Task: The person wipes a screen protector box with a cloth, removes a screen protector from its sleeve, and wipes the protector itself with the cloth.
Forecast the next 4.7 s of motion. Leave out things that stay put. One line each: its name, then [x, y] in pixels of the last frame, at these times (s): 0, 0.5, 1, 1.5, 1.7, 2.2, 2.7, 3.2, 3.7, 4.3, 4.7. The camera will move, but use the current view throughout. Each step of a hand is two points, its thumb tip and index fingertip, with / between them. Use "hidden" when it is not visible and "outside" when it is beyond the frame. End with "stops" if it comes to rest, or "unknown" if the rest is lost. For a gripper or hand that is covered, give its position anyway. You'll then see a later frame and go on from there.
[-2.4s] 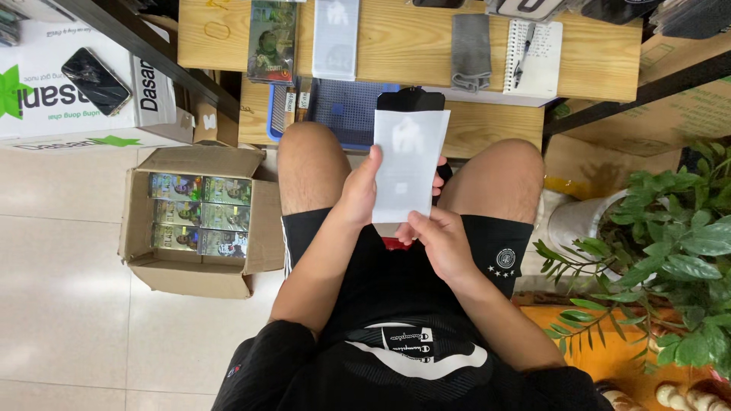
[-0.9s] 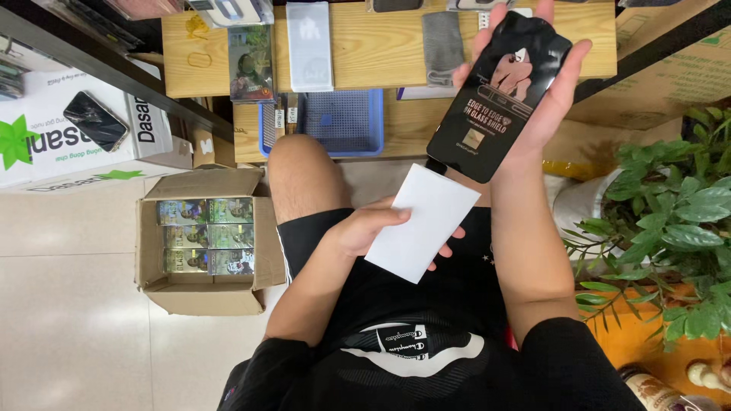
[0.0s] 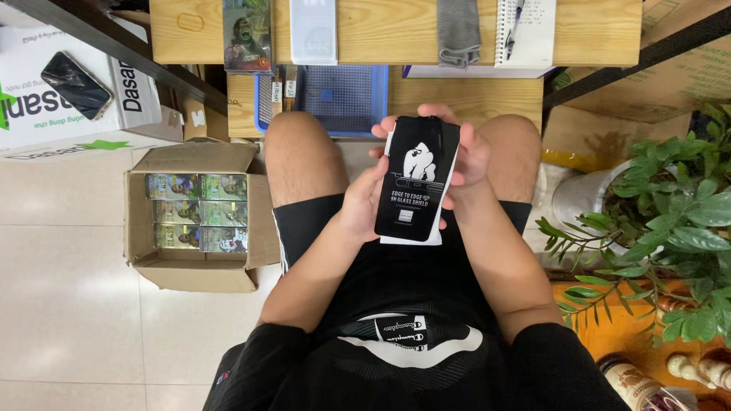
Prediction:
black glass screen protector: [417, 178] [422, 180] [406, 179] [391, 173] [399, 176] [384, 164] [375, 157] [399, 180] [393, 179] [373, 158] [356, 153]
white paper sleeve: [411, 186] [404, 190] [405, 177] [390, 168] [396, 171] [381, 160] [372, 152] [396, 174] [392, 172] [371, 151] [357, 143]
left hand: [388, 150]/[446, 163] [384, 159]/[424, 168] [370, 146]/[436, 176] [346, 141]/[432, 159] [358, 149]/[430, 156] [348, 142]/[407, 149] [329, 133]/[407, 139] [359, 147]/[426, 155] [358, 149]/[407, 147] [331, 132]/[393, 128] [312, 124]/[384, 118]
right hand: [466, 127]/[421, 110] [463, 123]/[422, 109] [468, 124]/[438, 109] [473, 156]/[490, 183] [437, 182]/[451, 120] [393, 224]/[375, 165] [379, 269]/[353, 226] [434, 189]/[417, 102] [404, 196]/[389, 111] [364, 263]/[342, 201] [374, 277]/[349, 223]

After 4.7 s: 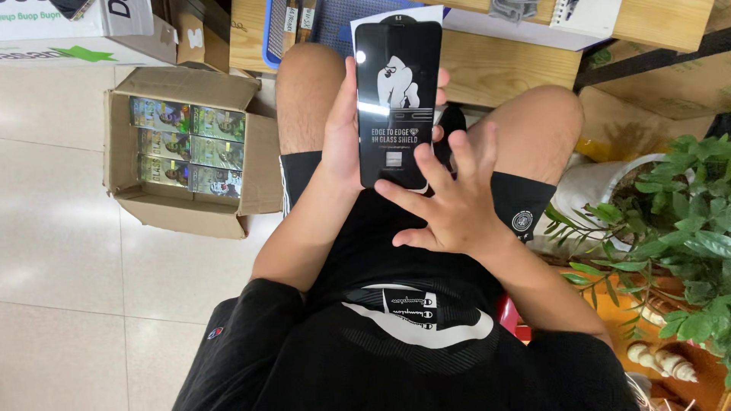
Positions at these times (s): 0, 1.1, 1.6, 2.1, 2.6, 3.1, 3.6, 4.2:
black glass screen protector: [396, 105] [428, 143] [432, 139] [427, 136] [409, 106] [398, 97] [388, 97] [393, 103]
white paper sleeve: [399, 94] [431, 130] [431, 130] [428, 122] [407, 94] [393, 86] [381, 87] [385, 96]
left hand: [350, 62]/[436, 68] [399, 103]/[454, 114] [390, 104]/[468, 117] [394, 81]/[461, 101] [372, 58]/[439, 75] [354, 54]/[430, 56] [340, 57]/[415, 43] [346, 63]/[410, 53]
right hand: [395, 247]/[377, 184] [437, 182]/[446, 88] [470, 156]/[481, 65] [472, 162]/[484, 63] [448, 192]/[441, 123] [443, 221]/[433, 162] [441, 222]/[433, 167] [403, 232]/[385, 180]

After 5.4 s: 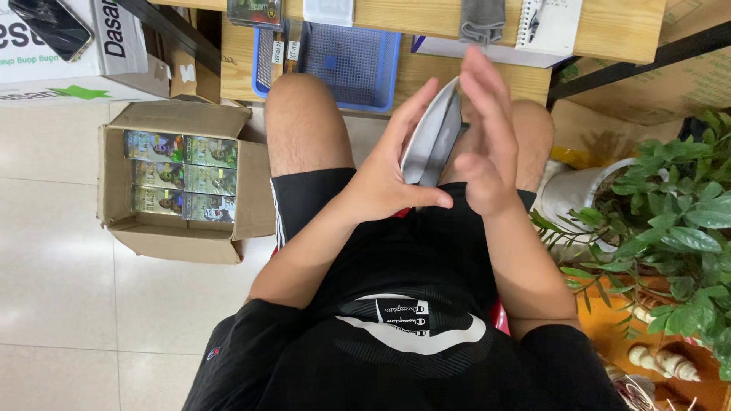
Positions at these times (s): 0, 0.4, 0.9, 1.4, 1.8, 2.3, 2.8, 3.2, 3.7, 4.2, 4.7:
black glass screen protector: [440, 143] [464, 155] [475, 148] [465, 140] [464, 146] [444, 131] [428, 104] [395, 117] [390, 110] [395, 116] [383, 118]
white paper sleeve: [425, 129] [412, 129] [378, 124] [386, 124] [388, 125] [405, 111] [424, 104] [392, 111] [388, 104] [394, 111] [379, 111]
grey cloth: [481, 16] [481, 16] [481, 16] [481, 16] [481, 16] [481, 16] [481, 16] [481, 16] [479, 9] [458, 112] [439, 128]
left hand: [450, 204]/[428, 86] [422, 160]/[411, 82] [358, 112]/[393, 93] [363, 115]/[410, 100] [362, 116]/[413, 103] [393, 129]/[410, 85] [421, 139]/[427, 90] [366, 101]/[415, 91] [362, 92]/[409, 86] [365, 90]/[421, 95] [346, 98]/[404, 89]
right hand: [464, 163]/[462, 80] [517, 131]/[475, 73] [533, 124]/[486, 81] [521, 116]/[481, 71] [519, 127]/[474, 79] [476, 119]/[466, 71] [424, 117]/[457, 68] [493, 23]/[501, 15] [473, 14]/[488, 6] [454, 117]/[471, 102] [410, 167]/[425, 140]

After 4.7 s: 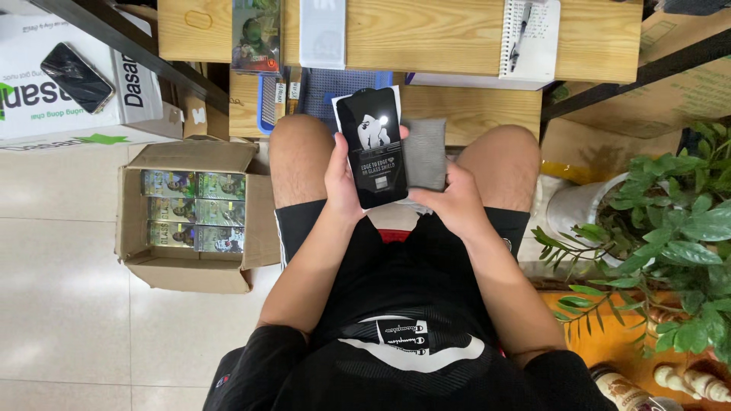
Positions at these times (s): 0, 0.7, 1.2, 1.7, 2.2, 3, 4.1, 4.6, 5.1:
black glass screen protector: [373, 148] [373, 156] [393, 173] [379, 152] [388, 152] [385, 160] [377, 162] [394, 179] [384, 172]
white paper sleeve: [370, 143] [371, 151] [390, 167] [376, 146] [386, 148] [382, 153] [377, 154] [386, 166] [384, 159]
grey cloth: [426, 155] [462, 165] [403, 155] [372, 184] [380, 182] [361, 176] [451, 152] [374, 143] [368, 176]
left hand: [338, 133]/[392, 121] [336, 135]/[398, 129] [374, 152]/[406, 144] [344, 139]/[394, 135] [359, 144]/[399, 137] [351, 144]/[403, 144] [340, 141]/[408, 144] [376, 157]/[408, 138] [354, 148]/[406, 152]
right hand: [404, 192]/[416, 166] [460, 167]/[479, 159] [414, 165]/[396, 142] [387, 209]/[362, 192] [392, 199]/[374, 177] [377, 193]/[355, 175] [502, 165]/[513, 139] [421, 144]/[406, 120] [384, 188]/[361, 180]

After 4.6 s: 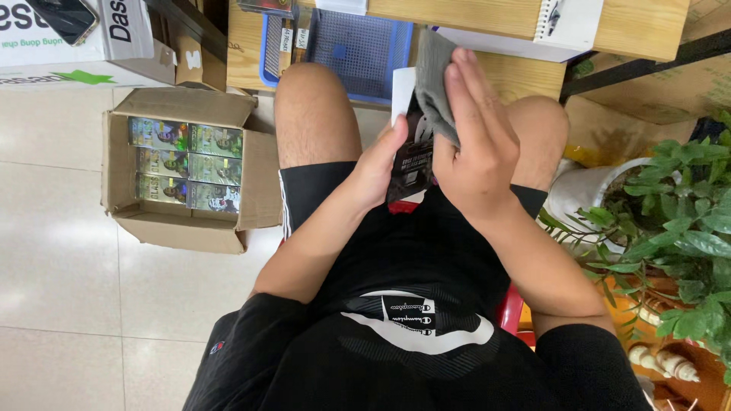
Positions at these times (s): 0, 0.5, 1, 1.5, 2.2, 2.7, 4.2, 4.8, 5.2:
black glass screen protector: [417, 143] [409, 134] [389, 114] [388, 115] [402, 146] [388, 112] [421, 140] [415, 154] [421, 150]
white paper sleeve: [409, 128] [410, 119] [385, 100] [385, 99] [404, 120] [382, 99] [417, 124] [418, 127] [422, 128]
grey cloth: [437, 88] [415, 133] [388, 200] [476, 180] [428, 107] [390, 198] [503, 89] [448, 109] [446, 116]
left hand: [400, 116]/[436, 98] [378, 104]/[435, 113] [348, 86]/[418, 84] [344, 85]/[416, 81] [385, 109]/[431, 110] [344, 89]/[416, 80] [390, 121]/[440, 125] [395, 126]/[431, 112] [406, 131]/[433, 134]
right hand: [457, 104]/[447, 73] [410, 151]/[386, 141] [383, 218]/[362, 213] [488, 174]/[471, 150] [417, 121]/[407, 104] [377, 216]/[360, 210] [494, 119]/[501, 93] [427, 134]/[404, 125] [441, 139]/[428, 118]

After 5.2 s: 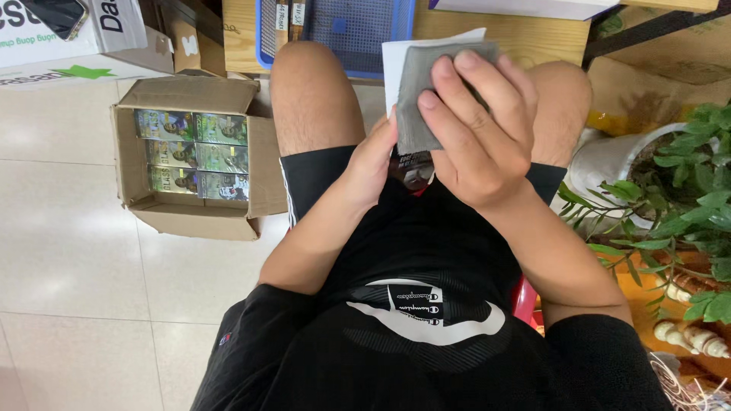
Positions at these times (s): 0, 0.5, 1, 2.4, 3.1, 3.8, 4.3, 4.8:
black glass screen protector: [421, 132] [416, 128] [391, 108] [377, 97] [398, 125] [351, 74] [421, 128] [416, 127]
white paper sleeve: [421, 108] [416, 103] [383, 87] [367, 75] [391, 98] [336, 63] [420, 106] [411, 101]
grey cloth: [443, 96] [428, 131] [391, 198] [385, 187] [418, 78] [391, 174] [462, 82] [427, 122]
left hand: [404, 113]/[434, 115] [377, 101]/[419, 107] [346, 80]/[422, 63] [332, 74]/[401, 49] [369, 101]/[406, 74] [299, 57]/[366, 17] [392, 96]/[445, 90] [385, 108]/[424, 101]
right hand: [438, 122]/[423, 99] [413, 156]/[387, 141] [377, 218]/[361, 212] [374, 209]/[357, 207] [440, 97]/[419, 76] [411, 178]/[393, 167] [470, 99]/[472, 73] [414, 164]/[386, 140]

